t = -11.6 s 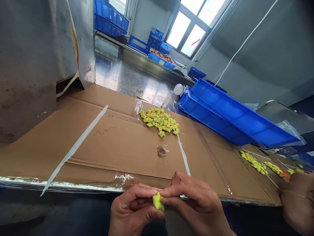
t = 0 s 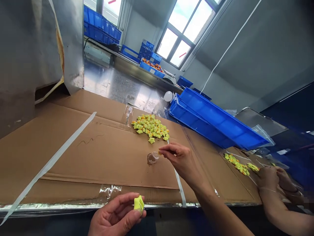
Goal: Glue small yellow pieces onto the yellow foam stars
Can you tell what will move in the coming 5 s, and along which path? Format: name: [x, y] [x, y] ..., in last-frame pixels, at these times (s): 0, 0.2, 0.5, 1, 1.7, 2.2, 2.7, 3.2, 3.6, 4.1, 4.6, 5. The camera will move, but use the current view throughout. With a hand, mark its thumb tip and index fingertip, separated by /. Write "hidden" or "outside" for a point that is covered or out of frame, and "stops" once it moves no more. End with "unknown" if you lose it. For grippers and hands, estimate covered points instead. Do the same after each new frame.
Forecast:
yellow foam star: hidden [138, 204] [138, 204] [139, 205] [138, 205] [138, 205] [138, 205] [138, 206] [138, 205] [139, 205] [146, 205] [152, 204]
small yellow piece: [160, 152] [158, 152] [157, 152] [157, 153] [157, 154] [158, 155] [159, 155] [160, 153] [159, 153] [161, 156] [169, 163] [171, 175]
right hand: [161, 150]/[159, 152] [159, 150]/[158, 153] [158, 150]/[157, 152] [159, 151]/[157, 152] [159, 151]/[158, 152] [159, 152]/[157, 153] [160, 152]/[160, 152] [161, 149]/[162, 150] [160, 150]/[160, 151] [161, 151]/[162, 152] [169, 159]/[170, 160] [172, 168]/[172, 172]

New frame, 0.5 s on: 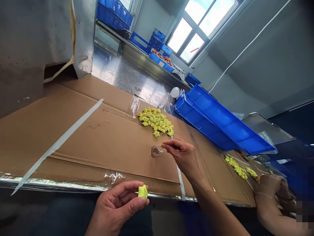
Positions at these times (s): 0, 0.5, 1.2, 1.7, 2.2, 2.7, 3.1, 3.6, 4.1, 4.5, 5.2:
yellow foam star: [143, 192] [143, 192] [143, 192] [143, 193] [143, 193] [143, 193] [143, 193] [143, 193] [151, 194] [157, 194] [157, 190]
small yellow piece: [163, 146] [163, 146] [163, 147] [163, 148] [165, 149] [166, 146] [164, 147] [166, 149] [176, 157] [179, 168] [167, 186]
right hand: [164, 143]/[163, 146] [165, 145]/[163, 145] [165, 145]/[163, 145] [165, 145]/[163, 147] [167, 146]/[166, 146] [168, 143]/[168, 144] [166, 144]/[166, 145] [167, 145]/[167, 146] [177, 153]/[178, 154] [181, 162]/[180, 166] [168, 182]/[169, 183]

